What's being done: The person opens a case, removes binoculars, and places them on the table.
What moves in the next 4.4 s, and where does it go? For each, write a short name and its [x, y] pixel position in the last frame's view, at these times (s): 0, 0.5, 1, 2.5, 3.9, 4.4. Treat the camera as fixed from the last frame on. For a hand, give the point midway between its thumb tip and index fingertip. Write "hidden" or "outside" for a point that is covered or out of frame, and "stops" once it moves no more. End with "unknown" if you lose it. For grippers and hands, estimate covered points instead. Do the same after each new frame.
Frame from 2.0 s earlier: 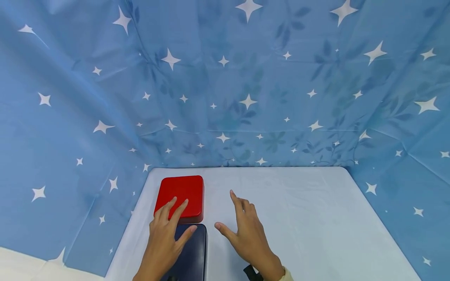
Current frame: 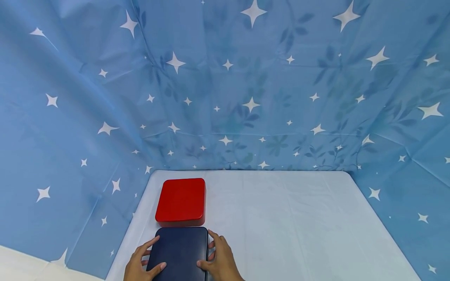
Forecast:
navy blue tin lid: [179, 254] [179, 254] [179, 254] [214, 249] [258, 257] [261, 258]
left hand: [166, 252] [166, 253] [166, 254] [200, 248] [244, 256] [247, 258]
right hand: [205, 249] [205, 249] [205, 248] [242, 241] [285, 251] [287, 255]

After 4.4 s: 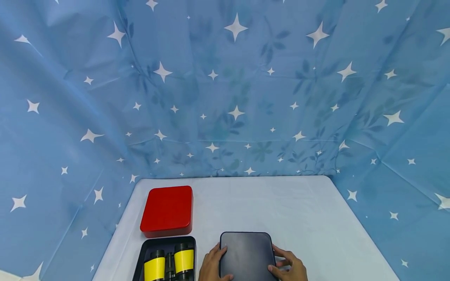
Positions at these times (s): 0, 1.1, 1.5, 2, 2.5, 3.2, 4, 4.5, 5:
left hand: [234, 263] [236, 264] [236, 263] [235, 258] [216, 254] [192, 253] [170, 260] [168, 266] [168, 270]
right hand: [273, 258] [273, 265] [273, 264] [263, 250] [239, 244] [209, 245] [186, 255] [179, 263] [181, 264]

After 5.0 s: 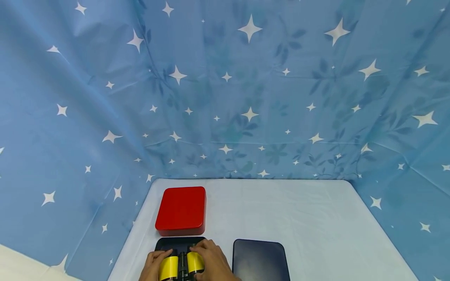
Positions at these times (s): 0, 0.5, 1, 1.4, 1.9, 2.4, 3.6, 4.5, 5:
yellow and black binoculars: [182, 270] [182, 269] [180, 266] [183, 263] [192, 260] [203, 259] [241, 258] [267, 260] [280, 264]
left hand: [181, 269] [179, 264] [175, 261] [177, 258] [185, 255] [195, 252] [232, 248] [258, 250] [272, 253]
right hand: [193, 264] [195, 264] [193, 258] [196, 254] [207, 249] [221, 248] [261, 249] [289, 254] [303, 259]

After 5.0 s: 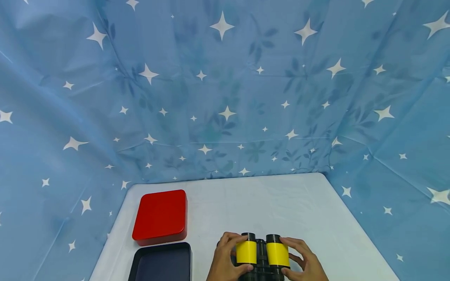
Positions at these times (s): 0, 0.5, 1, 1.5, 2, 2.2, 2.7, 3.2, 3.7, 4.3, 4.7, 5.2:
yellow and black binoculars: [262, 261] [273, 261] [283, 262] [292, 265] [298, 267] [301, 267] [306, 268] stops
left hand: [254, 250] [266, 251] [276, 253] [283, 257] [290, 261] [292, 262] [298, 263] [299, 263] [296, 260] [283, 247] [266, 237] [247, 235]
right hand: [283, 253] [294, 254] [304, 255] [313, 258] [320, 260] [322, 261] [327, 261] [327, 261] [322, 254] [303, 239] [289, 230] [269, 225]

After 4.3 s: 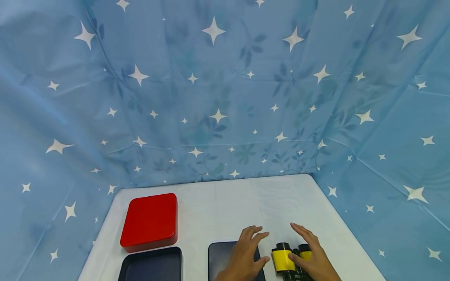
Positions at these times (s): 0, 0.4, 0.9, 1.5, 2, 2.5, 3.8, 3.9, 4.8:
left hand: [274, 246] [258, 238] [238, 237] [212, 235] [191, 233] [178, 229] [145, 223] [143, 223] [136, 226]
right hand: [292, 238] [279, 230] [260, 225] [235, 221] [219, 220] [207, 217] [173, 217] [172, 216] [170, 220]

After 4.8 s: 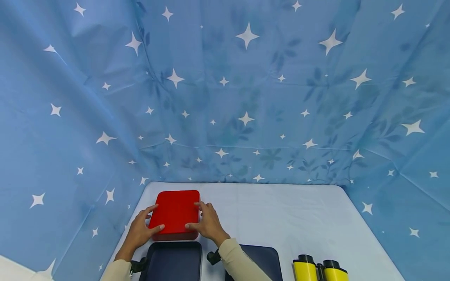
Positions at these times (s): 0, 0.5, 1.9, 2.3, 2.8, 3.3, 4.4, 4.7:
red tin lid: [175, 212] [175, 212] [176, 208] [182, 204] [195, 201] [211, 200] [237, 204] [242, 206]
left hand: [163, 217] [162, 218] [163, 215] [170, 210] [184, 207] [199, 205] [227, 209] [232, 211]
right hand: [193, 216] [193, 217] [195, 213] [202, 210] [214, 208] [229, 207] [257, 211] [261, 213]

